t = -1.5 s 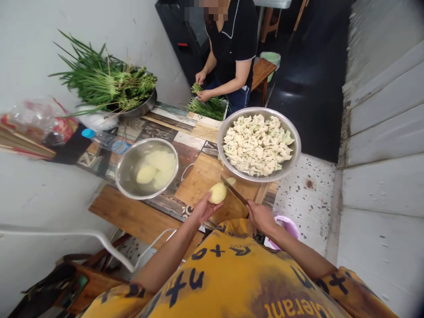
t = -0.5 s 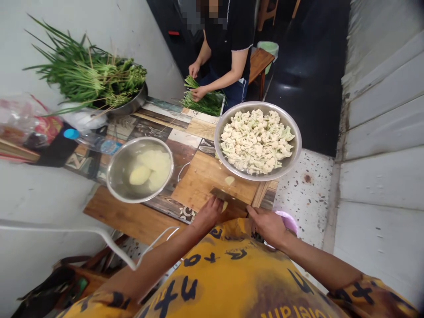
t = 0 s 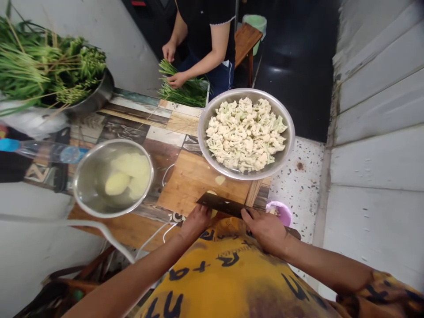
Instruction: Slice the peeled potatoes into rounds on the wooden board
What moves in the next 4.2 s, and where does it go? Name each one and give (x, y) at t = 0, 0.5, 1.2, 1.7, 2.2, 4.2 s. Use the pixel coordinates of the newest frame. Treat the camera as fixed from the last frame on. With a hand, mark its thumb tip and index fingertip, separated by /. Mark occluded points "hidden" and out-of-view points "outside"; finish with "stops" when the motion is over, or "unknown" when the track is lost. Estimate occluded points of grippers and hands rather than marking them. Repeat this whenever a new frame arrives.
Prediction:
kitchen cleaver: (225, 206) (227, 199) (238, 207) (237, 215) (220, 204) (223, 204)
left hand: (207, 215)/(211, 207) (204, 213)/(212, 199) (207, 211)/(214, 197) (205, 212)/(213, 198) (203, 214)/(211, 206) (202, 216)/(213, 206)
right hand: (254, 223)/(243, 212) (256, 216)/(246, 206) (266, 235)/(258, 225) (250, 245)/(248, 232) (248, 226)/(237, 213) (255, 218)/(242, 209)

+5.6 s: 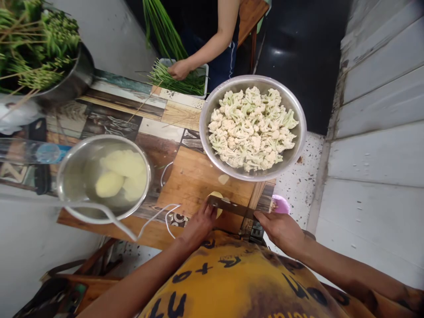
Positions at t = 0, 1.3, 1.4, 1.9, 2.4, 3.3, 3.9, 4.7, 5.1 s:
peeled potato: (216, 205) (216, 206) (217, 205) (216, 206) (218, 208) (204, 204) (221, 207) stops
kitchen cleaver: (233, 208) (233, 207) (231, 204) (230, 207) (227, 201) (234, 201) (239, 200) (236, 208) (226, 198)
left hand: (209, 216)/(217, 207) (207, 217)/(218, 205) (207, 216)/(218, 205) (208, 216)/(218, 205) (207, 216)/(218, 204) (205, 217)/(199, 193) (214, 218)/(223, 205) stops
right hand: (269, 223)/(256, 215) (265, 221)/(255, 216) (259, 217)/(251, 211) (261, 220)/(253, 215) (253, 213)/(249, 211) unknown

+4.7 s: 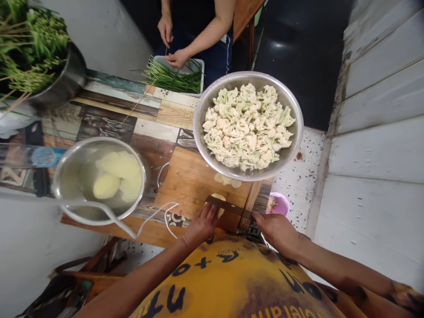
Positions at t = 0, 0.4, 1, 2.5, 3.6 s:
kitchen cleaver: (232, 208) (223, 198) (231, 208) (224, 206) (226, 211)
right hand: (263, 224)/(257, 222) (248, 211)/(244, 210) (262, 223)/(256, 222) (252, 218)/(250, 219) (257, 225)/(253, 225)

